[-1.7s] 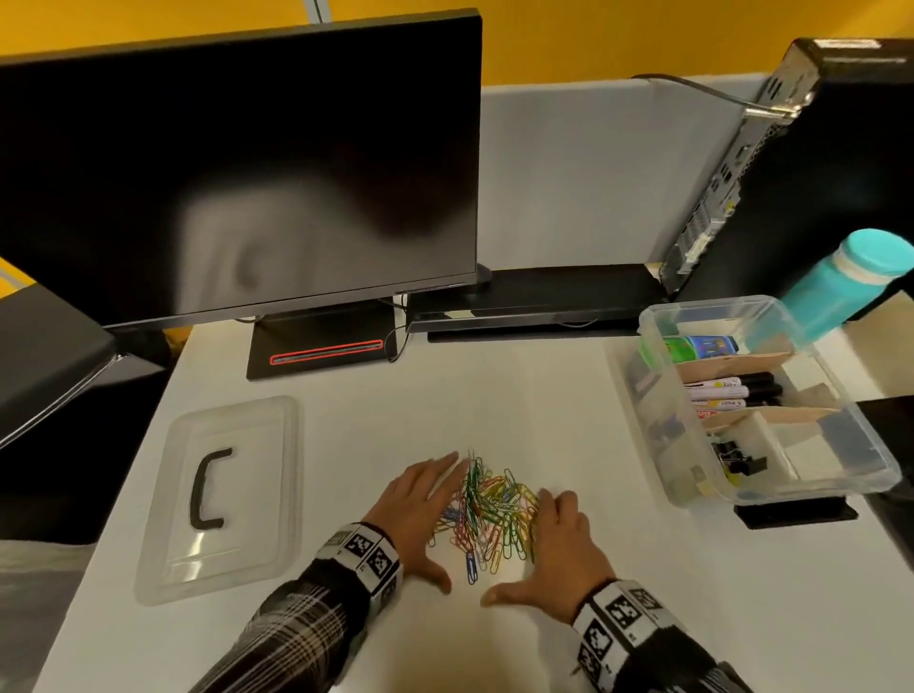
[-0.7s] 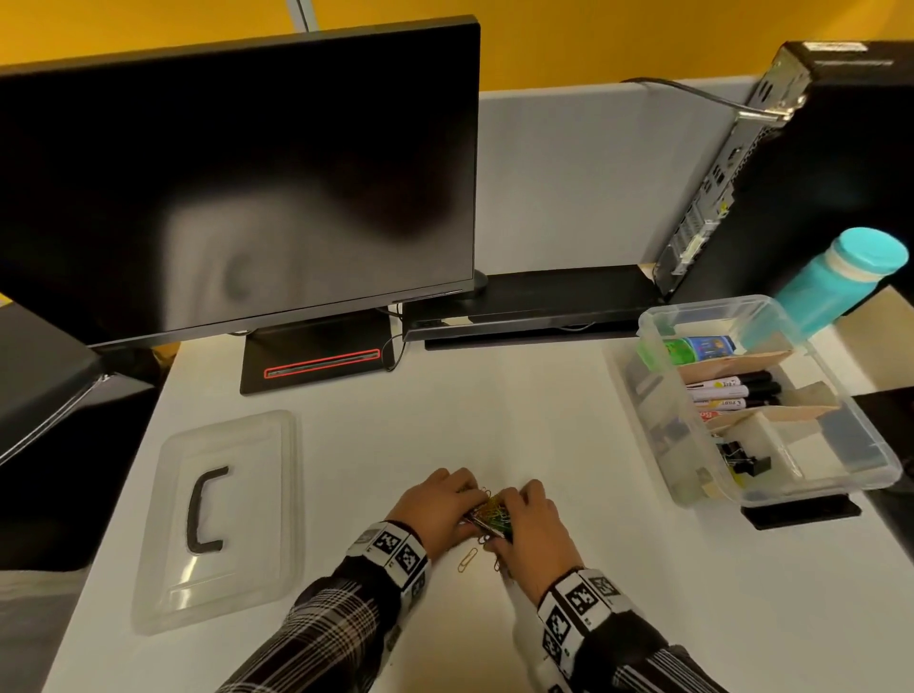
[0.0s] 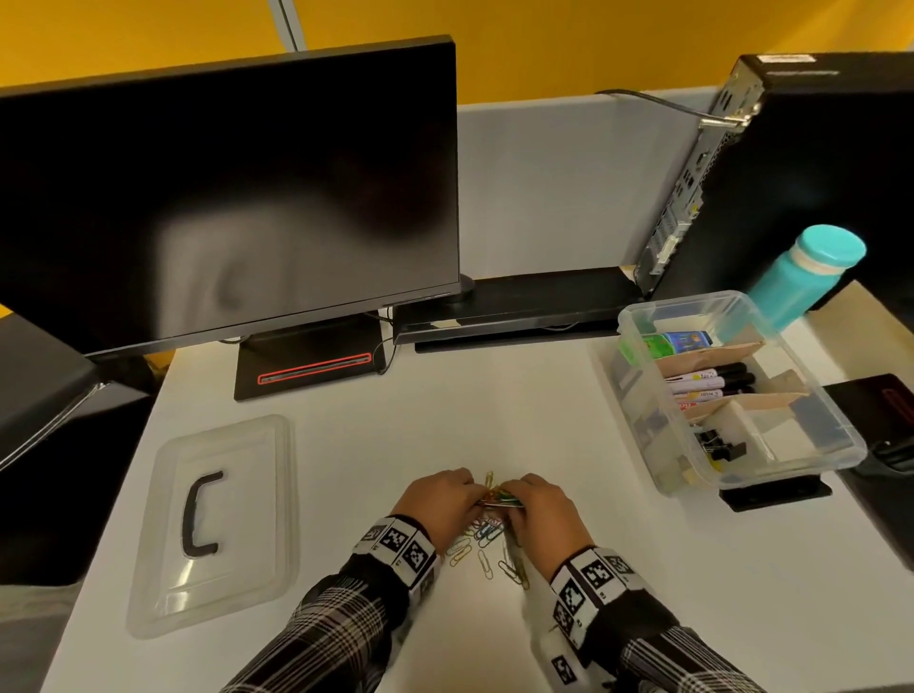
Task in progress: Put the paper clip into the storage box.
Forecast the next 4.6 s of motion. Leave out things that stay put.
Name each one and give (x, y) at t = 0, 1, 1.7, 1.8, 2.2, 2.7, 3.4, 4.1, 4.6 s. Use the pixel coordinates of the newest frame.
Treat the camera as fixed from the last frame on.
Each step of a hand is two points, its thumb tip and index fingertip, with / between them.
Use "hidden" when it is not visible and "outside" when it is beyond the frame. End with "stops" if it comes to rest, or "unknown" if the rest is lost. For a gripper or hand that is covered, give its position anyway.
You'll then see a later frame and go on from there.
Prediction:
large bunch of colorful paper clips: (498, 499) (840, 410) (787, 439) (781, 442) hidden hidden hidden hidden hidden
small bunch of green paper clips: hidden hidden hidden hidden hidden (502, 543) (490, 534) (512, 500) (792, 397)
small bunch of red paper clips: hidden hidden hidden hidden hidden (469, 522) (466, 520) (463, 497) (464, 488)
left hand: (484, 498)/(487, 488) (803, 395)/(794, 396) (786, 409)/(762, 396) (787, 407)/(769, 401) (570, 428)/(585, 395) (433, 571)/(425, 500) (458, 518)/(467, 495) (444, 495)/(441, 491) (467, 489)/(467, 480)
right hand: (506, 500)/(490, 489) (832, 422)/(816, 400) (826, 418)/(807, 417) (829, 425)/(804, 414) (740, 451)/(714, 436) (497, 603)/(510, 501) (474, 542)/(482, 510) (514, 501)/(506, 493) (795, 418)/(792, 401)

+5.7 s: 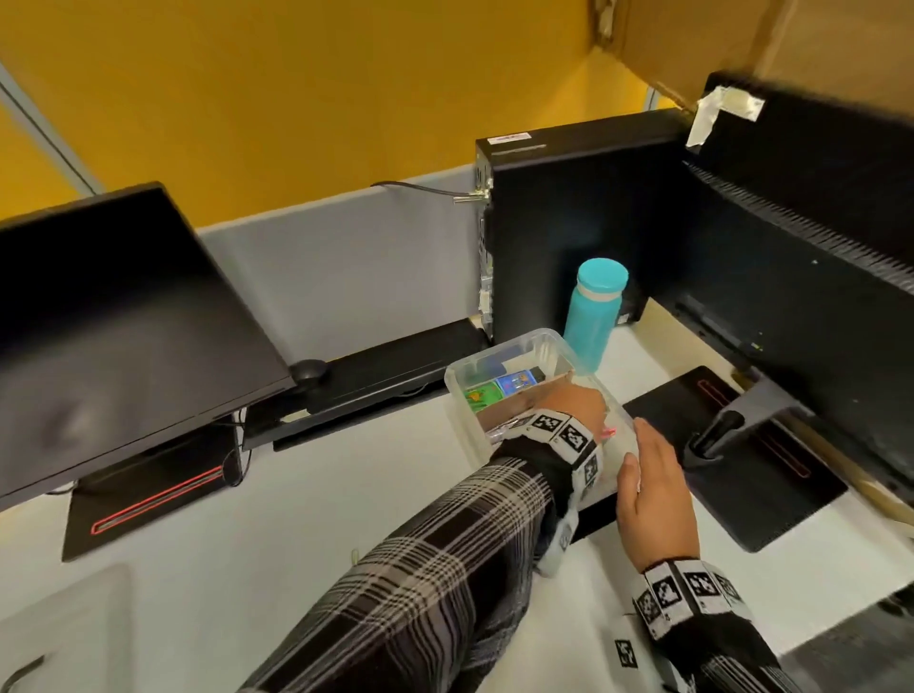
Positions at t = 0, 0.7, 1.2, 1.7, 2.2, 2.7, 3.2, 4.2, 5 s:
small bunch of yellow paper clips: (376, 652) (376, 652) (376, 652) (376, 654) (370, 636) (400, 622) (389, 627) (399, 610) (477, 508)
small bunch of mixed paper clips: (337, 631) (337, 631) (337, 631) (339, 627) (351, 612) (333, 586) (250, 627) (292, 651) hidden
left hand: (604, 421)/(591, 415) (296, 561)/(329, 517) (310, 614)/(332, 557) (341, 658)/(343, 589) (334, 609)/(341, 594) (320, 589)/(331, 576) (244, 611)/(246, 600) (297, 647)/(290, 647) (282, 587)/(273, 605)
right hand: (627, 457)/(634, 421) (454, 540)/(434, 502) outside/(380, 620) outside/(369, 662) (378, 642)/(372, 635) (405, 610)/(402, 606) (390, 594)/(400, 623) (371, 595)/(383, 609) (353, 622)/(364, 627)

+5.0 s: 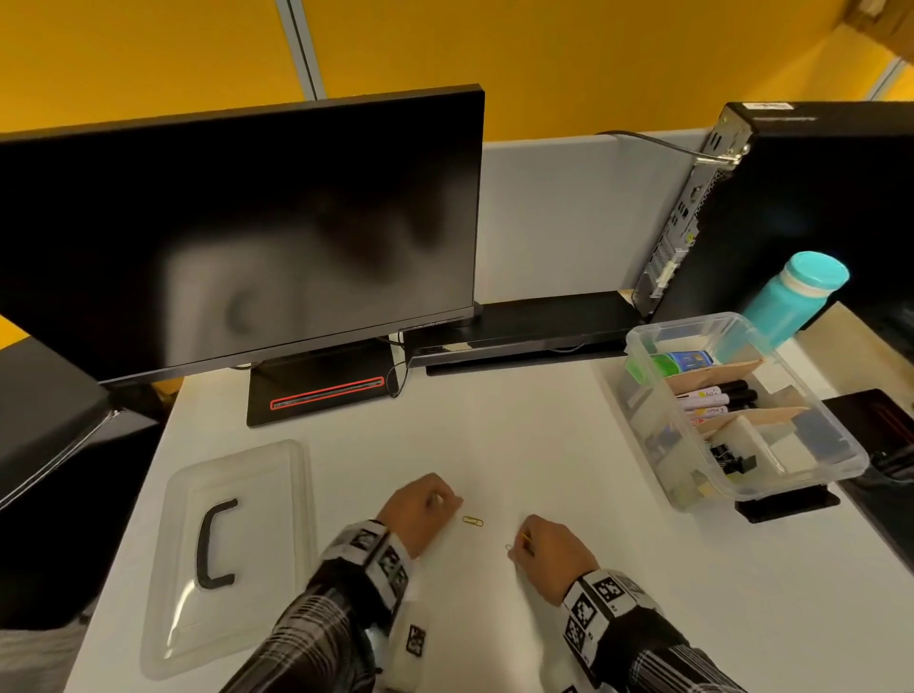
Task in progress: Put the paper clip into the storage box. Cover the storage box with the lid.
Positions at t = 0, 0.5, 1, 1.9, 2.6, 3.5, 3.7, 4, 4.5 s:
clear plastic storage box: (738, 413) (738, 413) (738, 413) (610, 418) (615, 422) (609, 424) (609, 424) (609, 424) (608, 433)
clear lid with black handle: (228, 552) (228, 552) (228, 552) (228, 552) (228, 552) (303, 482) (439, 403) (600, 403) (599, 415)
small bunch of yellow paper clips: (685, 464) (760, 410) hidden hidden hidden hidden hidden hidden hidden
left hand: (455, 493)/(449, 506) (478, 519)/(475, 519) (472, 520)/(471, 523) (681, 408)/(669, 406) (460, 416)/(457, 390) (262, 529)/(227, 507) (403, 447)/(361, 393) (578, 428)/(530, 383) (545, 369)/(484, 328)
right hand: (509, 542)/(520, 549) (754, 411)/(761, 417) (800, 428)/(780, 414) (698, 442)/(687, 411) (681, 433)/(683, 388) (357, 521)/(366, 446) (508, 454)/(522, 377) (644, 418)/(662, 365) (656, 431)/(646, 374)

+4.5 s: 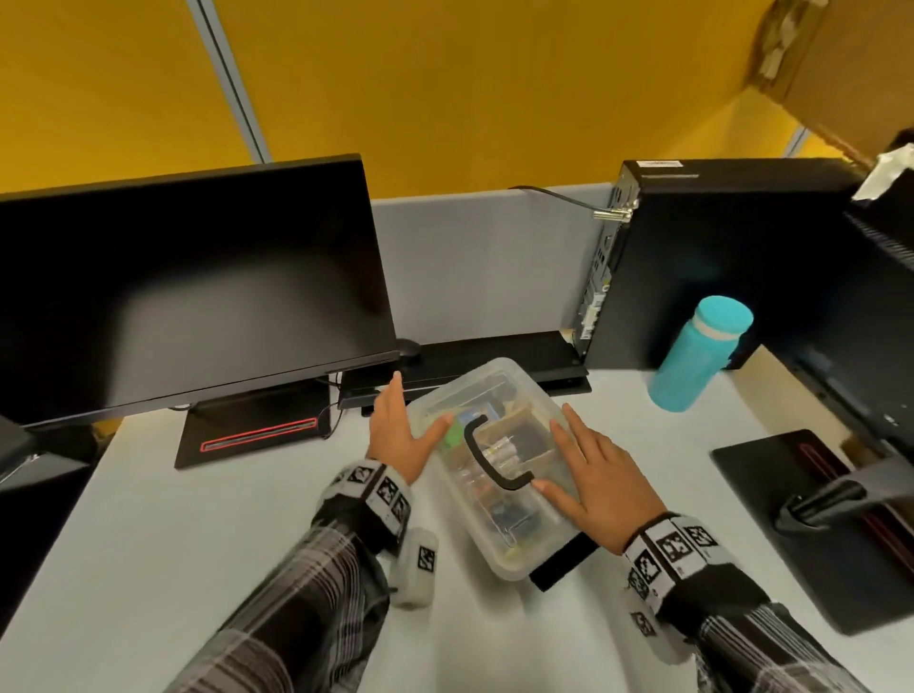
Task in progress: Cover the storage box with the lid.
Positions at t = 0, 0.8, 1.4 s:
left hand: (450, 413)/(398, 372) (423, 485)/(378, 453) (463, 478)/(415, 430)
right hand: (541, 478)/(551, 418) (547, 446)/(599, 411) (516, 451)/(554, 392)

